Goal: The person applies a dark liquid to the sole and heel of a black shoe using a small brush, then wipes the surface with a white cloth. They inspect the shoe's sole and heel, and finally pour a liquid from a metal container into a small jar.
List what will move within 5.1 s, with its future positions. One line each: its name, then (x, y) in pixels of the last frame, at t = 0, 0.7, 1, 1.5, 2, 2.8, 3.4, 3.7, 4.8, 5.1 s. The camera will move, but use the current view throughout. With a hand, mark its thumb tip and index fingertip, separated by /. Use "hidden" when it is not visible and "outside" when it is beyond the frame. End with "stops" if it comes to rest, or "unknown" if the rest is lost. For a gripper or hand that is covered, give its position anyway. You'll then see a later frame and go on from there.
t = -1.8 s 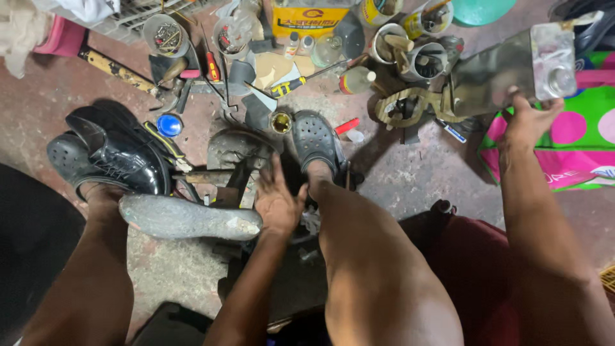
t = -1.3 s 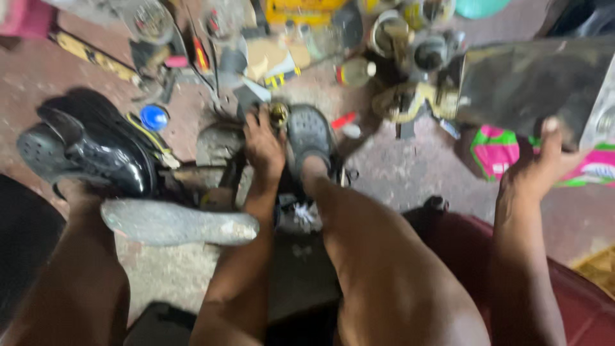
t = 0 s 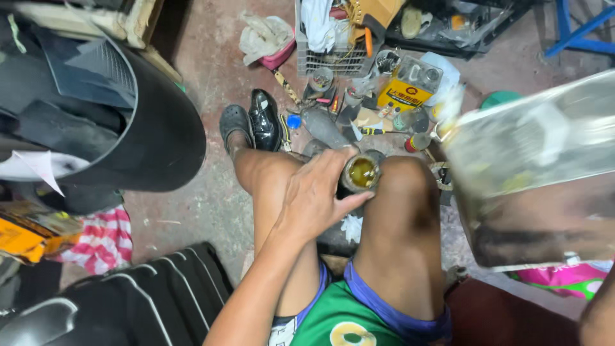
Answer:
rectangular metal can: hidden (463, 184) (432, 171) (416, 167) (434, 148) (430, 141) (412, 144) (405, 145) (401, 133) (393, 133)
small glass jar: (360, 175) (339, 172) (329, 171) (314, 169) stops
small white glue-stained stopper: hidden (343, 172) (337, 173) (271, 151) (292, 153) (289, 152) (295, 151) (296, 151) (287, 150) (283, 151)
left hand: (368, 194)/(352, 146) (328, 184)/(328, 154) (326, 166)/(330, 162) (263, 150)/(268, 144) (279, 146)/(283, 144) (281, 146)/(281, 141) (286, 145)/(285, 139) (286, 145)/(286, 139) (280, 143)/(279, 142) (275, 140)/(275, 139)

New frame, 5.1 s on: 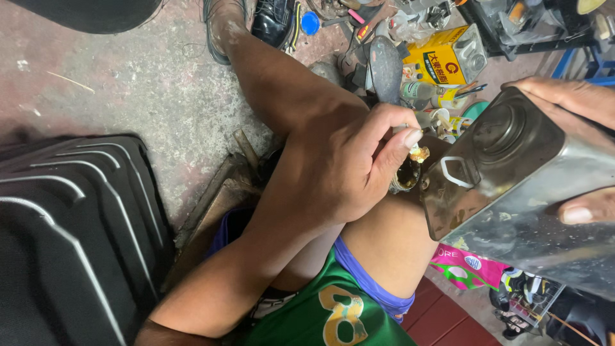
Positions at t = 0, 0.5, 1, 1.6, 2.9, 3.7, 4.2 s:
rectangular metal can: (521, 192) (517, 185) (513, 184) (525, 183) (549, 229) (558, 241) (548, 239)
small white glue-stained stopper: (416, 151) (419, 154) (417, 153) (418, 151) (379, 148) (377, 144) (374, 143)
left hand: (417, 129)/(412, 124) (415, 139)/(410, 137) (414, 137)/(409, 135) (412, 133)/(406, 130) (375, 134)/(377, 134) (369, 126)/(373, 125) (366, 125)/(371, 124)
right hand: (532, 211)/(503, 86) (532, 210)/(503, 80) (537, 219)/(504, 85) (538, 225)/(510, 85) (535, 255)/(520, 100) (511, 272)/(517, 123) (529, 267)/(552, 120)

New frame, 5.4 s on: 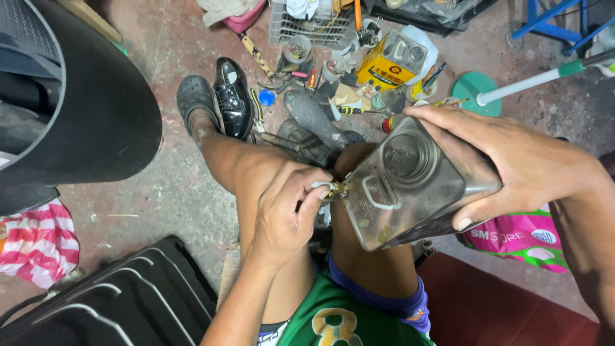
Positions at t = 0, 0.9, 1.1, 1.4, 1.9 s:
rectangular metal can: (421, 183) (418, 184) (413, 178) (415, 192) (466, 170)
small glass jar: (333, 189) hidden hidden hidden (301, 188)
small white glue-stained stopper: (327, 187) (331, 189) (327, 183) (340, 180) hidden
left hand: (320, 186)/(322, 178) (328, 190)/(329, 182) (324, 184)/(326, 174) (321, 206)/(303, 151) (309, 203)/(288, 149)
right hand: (461, 226)/(420, 105) (456, 230)/(424, 109) (447, 226)/(411, 103) (445, 240)/(429, 118) (482, 197)/(525, 127)

